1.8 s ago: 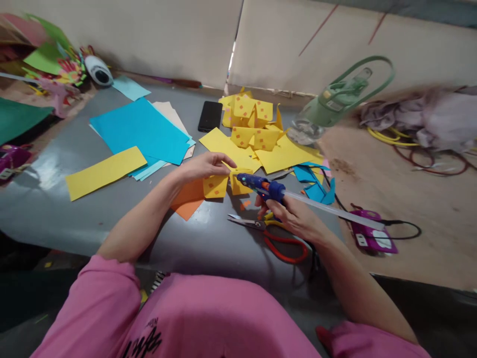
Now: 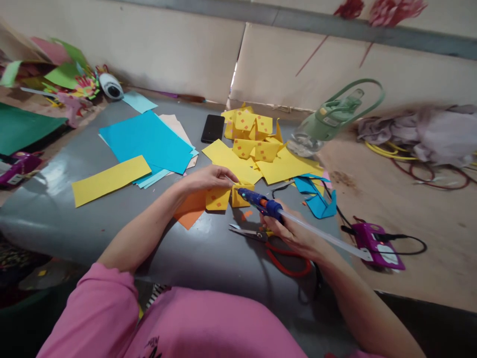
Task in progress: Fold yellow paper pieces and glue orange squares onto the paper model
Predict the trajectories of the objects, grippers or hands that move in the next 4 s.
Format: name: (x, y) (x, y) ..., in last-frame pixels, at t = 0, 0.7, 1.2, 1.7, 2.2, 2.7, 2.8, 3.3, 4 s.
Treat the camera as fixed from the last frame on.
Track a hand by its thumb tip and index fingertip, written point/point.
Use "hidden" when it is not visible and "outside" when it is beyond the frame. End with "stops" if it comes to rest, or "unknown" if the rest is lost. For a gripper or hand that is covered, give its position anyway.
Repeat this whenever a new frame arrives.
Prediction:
blue hot glue gun: (265, 205) (271, 208) (270, 208) (301, 198) (314, 205) (316, 210) stops
small orange paper square: (248, 214) (248, 214) (248, 214) (248, 214) (248, 214) (248, 214) (248, 214) (257, 203) (243, 179)
right hand: (263, 213)/(260, 214) (270, 220)/(268, 218) (271, 219)/(268, 218) (294, 213)/(292, 199) (310, 214)/(308, 207) (250, 213)/(246, 213) (251, 213)/(248, 214) (256, 203)/(261, 203) (238, 180)/(249, 178)

